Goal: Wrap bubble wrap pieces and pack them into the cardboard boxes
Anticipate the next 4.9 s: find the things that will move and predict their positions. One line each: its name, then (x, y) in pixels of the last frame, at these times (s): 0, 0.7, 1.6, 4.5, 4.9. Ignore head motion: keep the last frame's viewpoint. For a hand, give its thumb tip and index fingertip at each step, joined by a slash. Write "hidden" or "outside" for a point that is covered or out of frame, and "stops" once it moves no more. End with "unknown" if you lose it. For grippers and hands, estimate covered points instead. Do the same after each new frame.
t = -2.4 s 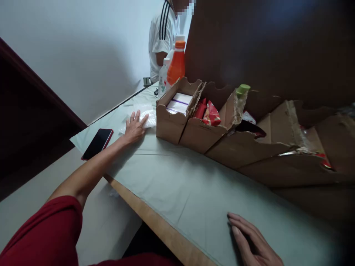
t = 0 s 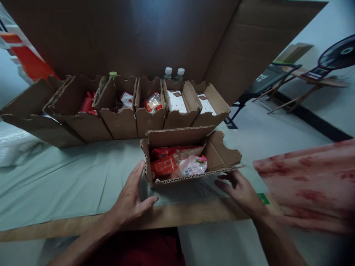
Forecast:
cardboard box with red snack packets: (189, 157) (183, 139) (207, 138) (202, 137) (202, 137)
long bubble wrap strip: hidden hidden hidden (103, 199) (132, 201)
left hand: (153, 193)/(146, 163) (154, 160)/(154, 154) unknown
right hand: (216, 178)/(217, 168) (196, 160)/(199, 156) (215, 158)/(221, 151) (122, 186)/(128, 176) (152, 196)/(155, 173)

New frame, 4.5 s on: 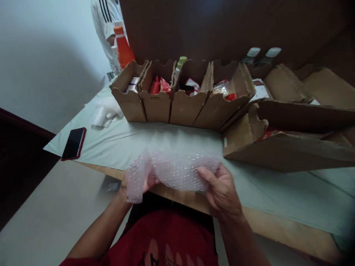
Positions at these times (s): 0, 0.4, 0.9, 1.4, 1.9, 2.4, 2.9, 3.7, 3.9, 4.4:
long bubble wrap strip: (172, 171) (196, 183) (194, 173) (191, 171) (192, 174) (199, 177) (193, 181) (144, 176) (137, 174) (132, 171)
left hand: (142, 154)/(157, 155) (162, 166)/(161, 160) (158, 166)/(155, 165) (151, 160)/(149, 150) (172, 162)/(174, 161) (168, 156)/(169, 154) (157, 157)/(158, 157) (136, 169)/(141, 162) (120, 170)/(123, 165) (112, 175)/(115, 170)
right hand: (198, 166)/(196, 160) (226, 187)/(225, 166) (258, 182)/(275, 170) (189, 180)/(188, 171) (188, 182)/(185, 173) (259, 186)/(256, 178) (253, 187)/(248, 184) (131, 162)/(126, 151) (115, 127)/(113, 124) (106, 107)/(107, 105)

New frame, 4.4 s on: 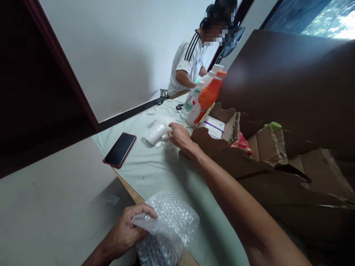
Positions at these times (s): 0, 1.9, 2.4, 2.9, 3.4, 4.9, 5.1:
long bubble wrap strip: (166, 228) (161, 138) stops
left hand: (150, 230)/(155, 223) (154, 132)/(149, 118) outside/(211, 216) outside/(218, 225) outside outside outside
right hand: (169, 132)/(168, 128) outside outside outside outside outside outside

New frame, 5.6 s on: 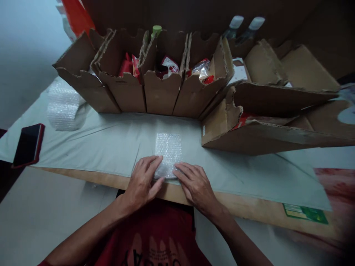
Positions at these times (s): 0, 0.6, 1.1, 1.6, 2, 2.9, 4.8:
cardboard box with red snack packets: (269, 125) (269, 125) (269, 125) (269, 125) (269, 125) (277, 141) (206, 165)
short bubble wrap strip: (168, 157) (166, 155) (167, 160) (157, 167) (190, 186) (225, 142) (188, 176)
left hand: (161, 175)/(166, 158) (157, 165)/(162, 155) (156, 160)/(159, 153) (167, 175)/(168, 170) (206, 190)/(216, 175) (234, 145)/(259, 142) (166, 200)/(158, 171)
right hand: (181, 177)/(171, 172) (176, 171)/(169, 165) (174, 168)/(170, 160) (174, 178)/(170, 169) (231, 196)/(223, 194) (275, 123)/(265, 124) (250, 168)/(245, 148)

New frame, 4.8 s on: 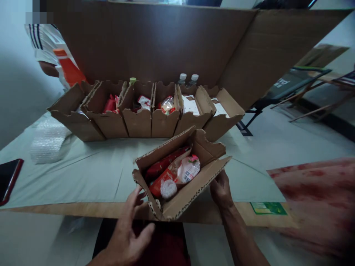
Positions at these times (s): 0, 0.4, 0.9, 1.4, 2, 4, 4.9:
cardboard box with red snack packets: (180, 175) (222, 172) (275, 167) (265, 139) (252, 121) (201, 123) (201, 123)
cardboard box with white carton: (223, 113) (223, 113) (223, 113) (223, 113) (223, 113) (207, 161) (177, 133)

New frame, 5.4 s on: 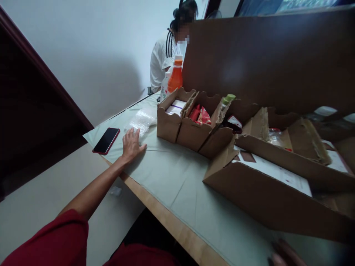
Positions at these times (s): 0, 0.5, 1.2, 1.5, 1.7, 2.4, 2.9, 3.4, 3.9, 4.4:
long bubble wrap strip: (140, 124) (129, 141) (163, 214) (166, 217) (169, 220) (183, 185) (182, 197) (183, 197) (176, 216) (301, 245)
left hand: (144, 143)/(141, 132) (127, 140)/(130, 140) (139, 231)/(142, 226) (145, 241)/(152, 228) (149, 233)/(156, 229) (162, 211)/(173, 203) (164, 202)/(170, 195) (170, 195)/(176, 188) (177, 219)/(176, 207) (200, 219)/(192, 201)

